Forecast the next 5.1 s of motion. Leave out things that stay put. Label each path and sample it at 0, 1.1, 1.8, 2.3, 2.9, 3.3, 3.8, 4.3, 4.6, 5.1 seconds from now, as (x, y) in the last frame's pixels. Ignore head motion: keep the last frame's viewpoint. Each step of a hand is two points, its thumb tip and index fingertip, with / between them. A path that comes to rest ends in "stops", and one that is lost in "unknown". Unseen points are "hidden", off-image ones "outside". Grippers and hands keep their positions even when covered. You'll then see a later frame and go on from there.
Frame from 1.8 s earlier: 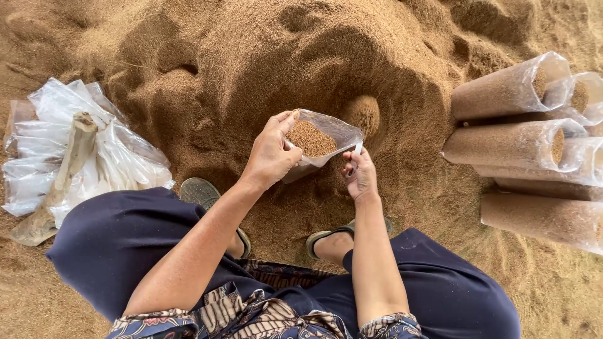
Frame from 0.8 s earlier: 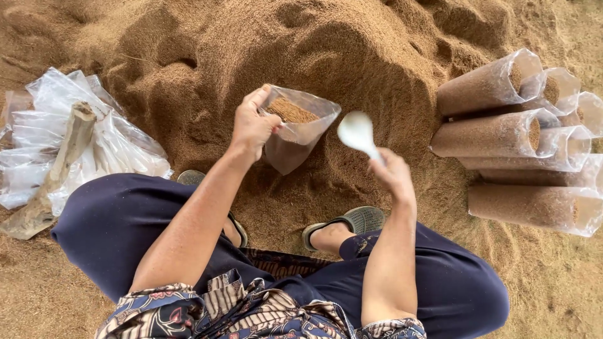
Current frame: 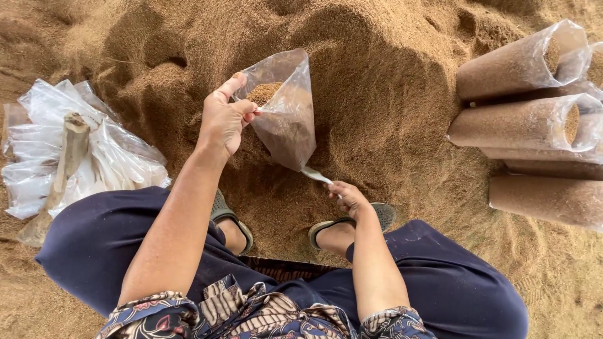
clear plastic bag of sawdust: (281, 108) (306, 141) (311, 155) (310, 167) (325, 166) (316, 166) (314, 170) (312, 171) (305, 171) (308, 175)
white plastic scoop: (315, 174) (343, 85) (362, 98) (359, 114) (375, 103) (359, 110) (355, 116) (338, 115) (333, 122) (335, 130)
left hand: (253, 108)/(239, 74) (288, 163)/(289, 118) (285, 172)/(294, 127) (285, 183)/(296, 137) (289, 153)/(286, 170) (285, 161)/(285, 169) (282, 160)/(276, 172) (279, 160)/(276, 165) (272, 163)/(267, 168) (273, 167)/(268, 172)
right hand: (329, 186)/(328, 183) (336, 127)/(336, 130) (352, 145)/(349, 147) (354, 156)/(353, 159) (361, 156)/(362, 162) (349, 158)/(349, 161) (350, 158)/(352, 161) (337, 160)/(338, 161) (334, 167)/(336, 166) (337, 170)/(341, 173)

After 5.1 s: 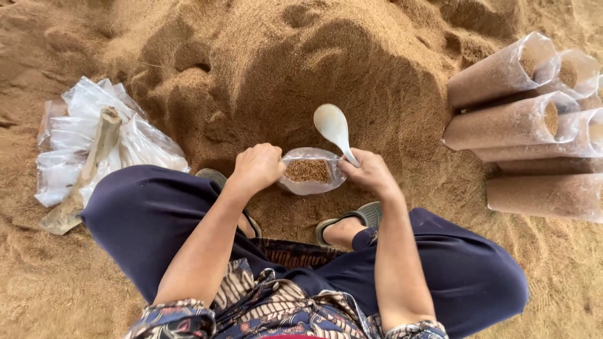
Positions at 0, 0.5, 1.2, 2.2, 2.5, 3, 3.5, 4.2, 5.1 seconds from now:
white plastic scoop: (334, 130) (325, 120) (385, 93) (336, 118) (349, 117) (347, 171) (310, 165) (300, 150) (300, 152)
left hand: (280, 164)/(274, 170) (286, 168)/(279, 168) (279, 135)/(260, 146) (274, 130)/(270, 130) (271, 171)/(281, 181) (283, 159)/(286, 169) (299, 157)/(277, 158) (295, 148)/(291, 154) (293, 172)/(281, 176)
right hand: (338, 167)/(341, 170) (327, 156)/(328, 158) (358, 134)/(359, 138) (335, 158)/(335, 161) (352, 152)/(357, 133) (375, 189)/(368, 179) (324, 173)/(327, 177) (313, 155)/(314, 159) (316, 156)/(318, 157)

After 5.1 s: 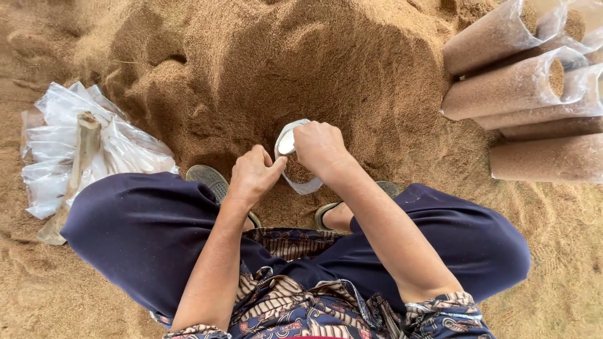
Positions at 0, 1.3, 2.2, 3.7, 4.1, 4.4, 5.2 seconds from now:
clear plastic bag of sawdust: (300, 162) (297, 162) (288, 146) (289, 161) (297, 163) (297, 163) (298, 172)
white plastic scoop: (287, 142) (283, 148) hidden hidden (318, 134) (332, 127) (298, 100)
left hand: (282, 163)/(270, 169) (281, 157)/(270, 173) (288, 180)/(294, 197) (306, 196)/(316, 204) (300, 206)/(298, 214) (275, 154)/(257, 145) (280, 196)/(270, 157)
right hand: (304, 145)/(307, 145) (298, 154)/(302, 146) (290, 160)/(289, 162) (304, 182)/(303, 186) (359, 165)/(333, 144) (338, 164)/(341, 163) (316, 143)/(318, 143)

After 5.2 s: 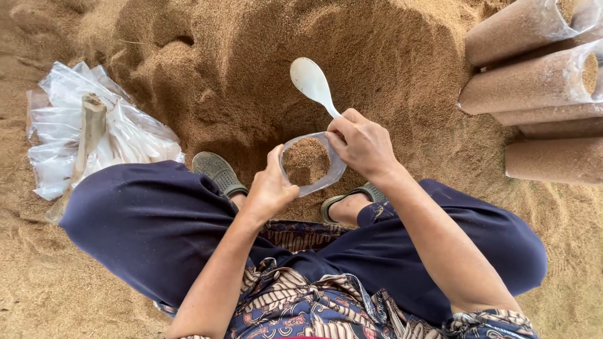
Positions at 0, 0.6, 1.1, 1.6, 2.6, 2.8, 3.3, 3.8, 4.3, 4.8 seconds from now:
clear plastic bag of sawdust: (311, 164) (312, 163) (311, 160) (315, 156) (302, 166) (305, 163) (299, 161) (307, 160) (311, 163) (312, 136)
white plastic scoop: (315, 87) (326, 95) (314, 172) (294, 149) (309, 143) (304, 142) (303, 145) (303, 168) (305, 138) (341, 102)
left hand: (291, 188)/(282, 146) (283, 154)/(283, 155) (286, 144)/(285, 149) (288, 142)/(288, 154) (285, 132)/(291, 140) (285, 131)/(291, 138) (252, 124)/(255, 127) (266, 161)/(283, 168) (269, 152)/(285, 167) (276, 135)/(295, 136)
right hand: (331, 134)/(334, 134) (343, 140)/(346, 141) (340, 178)/(335, 173) (303, 162)/(304, 161) (331, 158)/(329, 159) (327, 153)/(326, 157) (331, 156)/(328, 160) (330, 173)/(324, 178) (342, 172)/(319, 152) (377, 135)/(362, 108)

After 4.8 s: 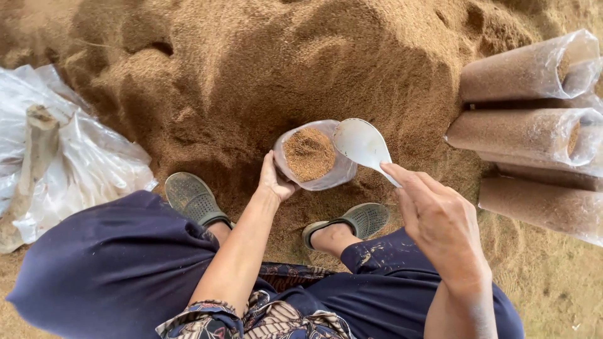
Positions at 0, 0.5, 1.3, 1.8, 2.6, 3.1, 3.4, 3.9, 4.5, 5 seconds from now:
clear plastic bag of sawdust: (314, 155) (322, 142) (314, 144) (309, 149) (313, 155) (310, 150) (308, 155) stops
white plastic scoop: (367, 149) (408, 145) (402, 191) (346, 159) (348, 130) (407, 121) (391, 148) (369, 104) (329, 132) (394, 147)
left hand: (274, 150)/(293, 151) (271, 150)/(292, 152) (276, 165)/(261, 141) (264, 137)/(265, 126) (268, 139)/(272, 120) (257, 137)/(264, 122) (256, 140)/(263, 129) (260, 138)/(266, 128) (262, 143)/(268, 129) (264, 145)/(267, 133)
right hand: (401, 191)/(390, 161) (434, 191)/(447, 153) (394, 215)/(395, 206) (345, 164)/(345, 158) (374, 170)/(370, 142) (393, 149)/(402, 139) (379, 164)/(385, 160) (365, 132)/(366, 119) (361, 160)/(356, 139) (379, 164)/(387, 160)

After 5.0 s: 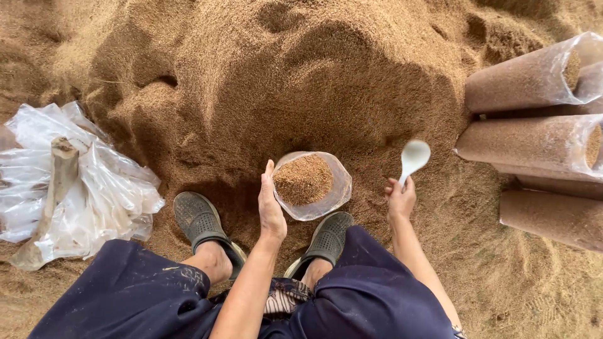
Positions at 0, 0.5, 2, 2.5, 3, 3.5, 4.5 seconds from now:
white plastic scoop: (413, 160) (369, 130) (399, 147) (378, 120) (330, 165) (425, 172) (366, 143)
right hand: (396, 179)/(406, 173) (365, 160)/(368, 147) (385, 155)/(394, 147) (378, 162)/(376, 140) (366, 198)/(357, 182) (408, 190)/(418, 184) (377, 193)/(372, 165)

